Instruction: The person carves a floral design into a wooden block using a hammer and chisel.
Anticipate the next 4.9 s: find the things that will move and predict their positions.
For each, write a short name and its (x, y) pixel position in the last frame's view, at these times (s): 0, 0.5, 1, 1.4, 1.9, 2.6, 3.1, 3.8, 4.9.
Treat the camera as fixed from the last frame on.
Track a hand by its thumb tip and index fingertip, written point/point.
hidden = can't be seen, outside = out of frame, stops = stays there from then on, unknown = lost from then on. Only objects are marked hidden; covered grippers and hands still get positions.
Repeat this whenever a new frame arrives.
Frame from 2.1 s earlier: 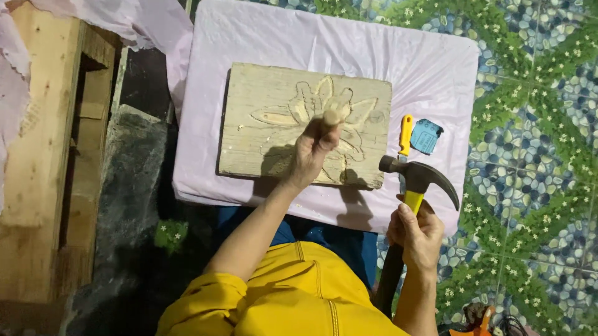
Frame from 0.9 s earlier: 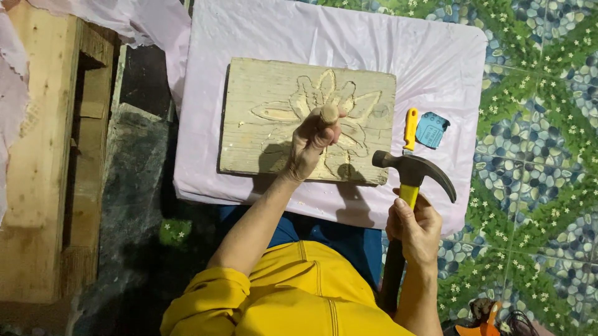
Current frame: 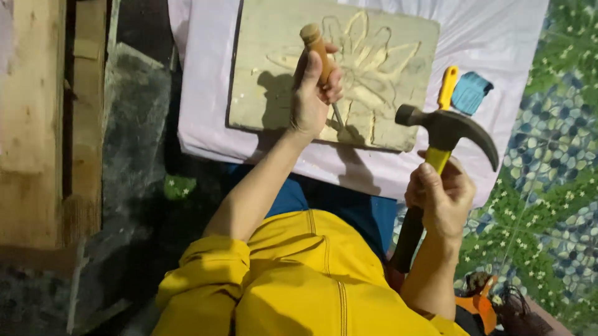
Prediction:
claw hammer with yellow and black handle: (435, 162) (438, 162) (439, 156) (429, 160) (446, 164) (492, 201) (486, 181) (462, 56) (443, 25)
wooden-handled chisel: (325, 75) (328, 76) (363, 235) (357, 222) (387, 169) (407, 131) (407, 125) (367, 60) (359, 52)
left hand: (312, 57)/(335, 53) (329, 73)/(346, 61) (346, 230)/(346, 239) (372, 228)/(338, 238) (402, 176)/(403, 163) (422, 136)/(424, 131) (420, 137)/(429, 119) (399, 68)/(387, 64) (380, 56)/(375, 44)
right hand: (425, 165)/(422, 154) (426, 166)/(423, 155) (428, 160)/(423, 150) (424, 159)/(421, 150) (437, 167)/(436, 161) (478, 200)/(469, 197) (475, 180)/(469, 180) (447, 72)/(447, 67) (424, 40)/(428, 34)

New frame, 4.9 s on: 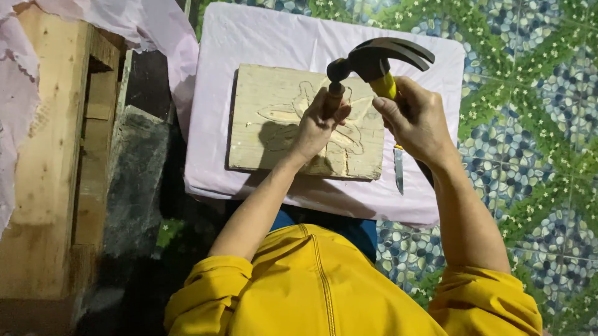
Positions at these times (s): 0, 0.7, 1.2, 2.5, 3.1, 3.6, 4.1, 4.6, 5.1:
claw hammer with yellow and black handle: (385, 89) (357, 74) (334, 71) (347, 90) (359, 100) (349, 94) (355, 96) (353, 98) (349, 101)
wooden-handled chisel: (330, 107) (318, 107) (304, 111) (284, 126) (307, 121) (312, 118) (306, 122) (306, 122) (314, 127)
left hand: (346, 109)/(341, 101) (322, 106)/(327, 97) (307, 104)/(311, 102) (274, 111)/(278, 113) (321, 112)/(314, 108) (322, 109)/(320, 108) (320, 111)/(312, 110) (321, 114)/(311, 112) (329, 118)/(320, 122)
right hand: (374, 99)/(376, 94) (353, 91)/(362, 92) (331, 85)/(342, 90) (336, 98)/(343, 97) (348, 110)/(352, 106) (336, 106)/(340, 90) (342, 107)/(346, 93) (342, 110)/(344, 96) (340, 116)/(344, 103)

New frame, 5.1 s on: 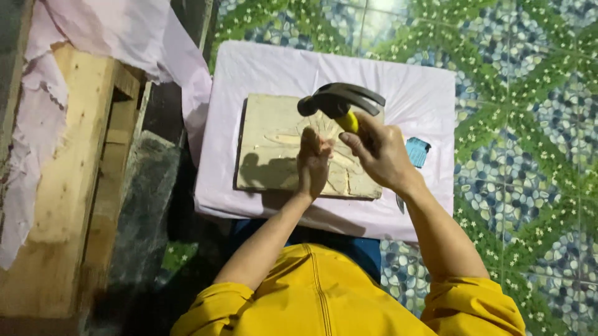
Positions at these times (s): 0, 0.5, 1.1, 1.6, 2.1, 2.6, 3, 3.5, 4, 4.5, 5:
claw hammer with yellow and black handle: (349, 122) (347, 124) (348, 128) (358, 115) (365, 119) (368, 126) (371, 127) (364, 132) (378, 130) (392, 130) (381, 131)
wooden-handled chisel: (317, 147) (323, 143) (328, 146) (326, 139) (321, 139) (322, 142) (323, 149) (327, 147) (332, 143) (326, 128) (333, 137)
left hand: (331, 139)/(322, 143) (337, 138)/(329, 143) (343, 140)/(334, 138) (340, 137)/(333, 136) (344, 137)/(336, 143) (341, 137)/(334, 142) (345, 142)/(334, 150) (350, 143)/(341, 149) (352, 142)/(341, 146) (342, 128)/(337, 133) (353, 134)/(346, 137)
right hand: (340, 136)/(344, 124) (350, 141)/(348, 128) (354, 137)/(351, 127) (360, 130)/(365, 122) (360, 136)/(364, 119) (363, 139)/(366, 124) (366, 140)/(369, 124) (362, 150)/(365, 138) (374, 147)/(377, 132) (383, 142)/(386, 129) (374, 145)/(378, 131)

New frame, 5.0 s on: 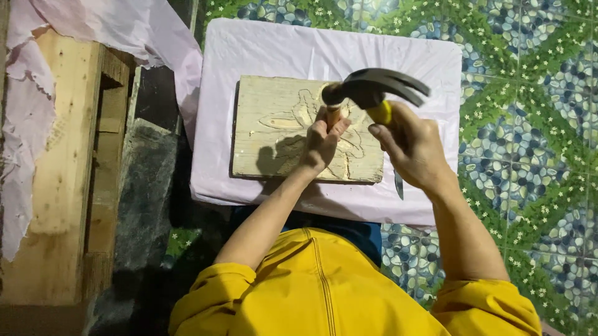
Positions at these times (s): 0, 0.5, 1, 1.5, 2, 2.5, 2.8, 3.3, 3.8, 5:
claw hammer with yellow and black handle: (380, 113) (406, 95) (411, 97) (404, 108) (406, 112) (404, 117) (398, 120) (387, 120) (381, 125) (385, 125)
wooden-handled chisel: (331, 120) (341, 115) (352, 117) (334, 117) (312, 131) (310, 145) (313, 138) (317, 135) (315, 140) (317, 126)
left hand: (352, 116)/(345, 120) (361, 119)/(355, 110) (361, 126)/(363, 110) (348, 123)/(344, 114) (327, 132)/(326, 130) (325, 143)/(323, 149) (329, 135)/(325, 143) (332, 135)/(330, 137) (330, 140)/(327, 139) (331, 128)/(330, 128)
right hand: (373, 129)/(377, 114) (391, 111)/(395, 102) (400, 108)/(403, 101) (397, 115)/(399, 106) (399, 120)/(398, 109) (395, 124)/(394, 112) (390, 126)/(392, 115) (380, 127)/(382, 117) (372, 132)/(375, 120) (377, 135)/(378, 122)

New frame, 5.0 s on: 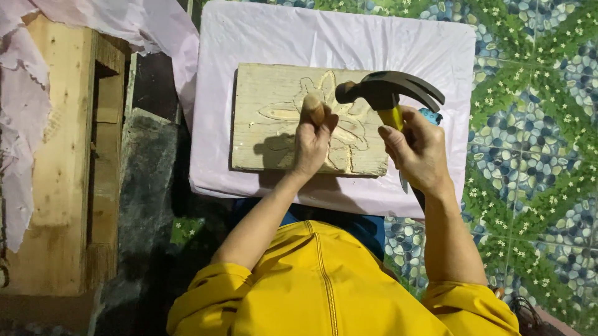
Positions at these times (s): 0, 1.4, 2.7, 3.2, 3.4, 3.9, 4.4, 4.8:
claw hammer with yellow and black handle: (391, 118) (411, 109) (426, 114) (441, 112) (438, 118) (438, 118) (426, 118) (416, 106)
wooden-handled chisel: (319, 118) (343, 111) (350, 114) (356, 114) (359, 117) (363, 115) (349, 109) (350, 108)
left hand: (333, 120)/(332, 119) (363, 114)/(362, 106) (365, 119)/(366, 104) (369, 122)/(372, 104) (374, 125)/(375, 108) (379, 124)/(379, 108) (371, 112)/(364, 99) (366, 116)/(359, 105)
right hand: (381, 128)/(383, 114) (402, 115)/(400, 107) (414, 120)/(413, 111) (427, 120)/(426, 113) (430, 122)/(429, 116) (430, 123)/(428, 115) (417, 124)/(414, 115) (406, 114)/(405, 104)

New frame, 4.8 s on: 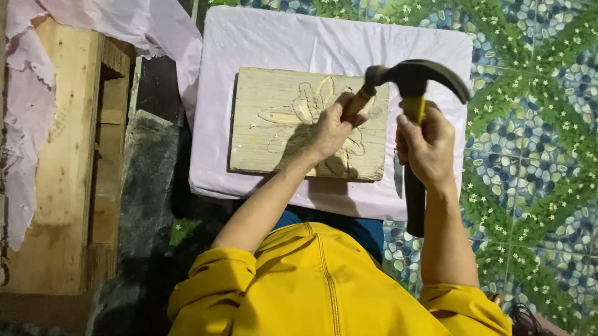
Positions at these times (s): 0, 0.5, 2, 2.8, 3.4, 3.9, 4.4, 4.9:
claw hammer with yellow and black handle: (413, 109) (422, 114) (442, 133) (452, 146) (448, 136) (444, 131) (443, 136) (428, 137)
wooden-handled chisel: (349, 111) (345, 110) (368, 125) (363, 118) (361, 122) (361, 123) (360, 115) (343, 108)
left hand: (365, 119)/(359, 108) (365, 115)/(363, 102) (384, 134)/(387, 115) (382, 126)/(383, 113) (379, 131)/(379, 117) (380, 133)/(380, 116) (382, 128)/(380, 112) (362, 108)/(362, 102)
right hand: (404, 117)/(402, 107) (413, 121)/(411, 113) (436, 134)/(435, 129) (443, 147)/(441, 140) (438, 138)/(436, 131) (435, 133)/(433, 129) (435, 139)/(432, 133) (419, 140)/(416, 134)

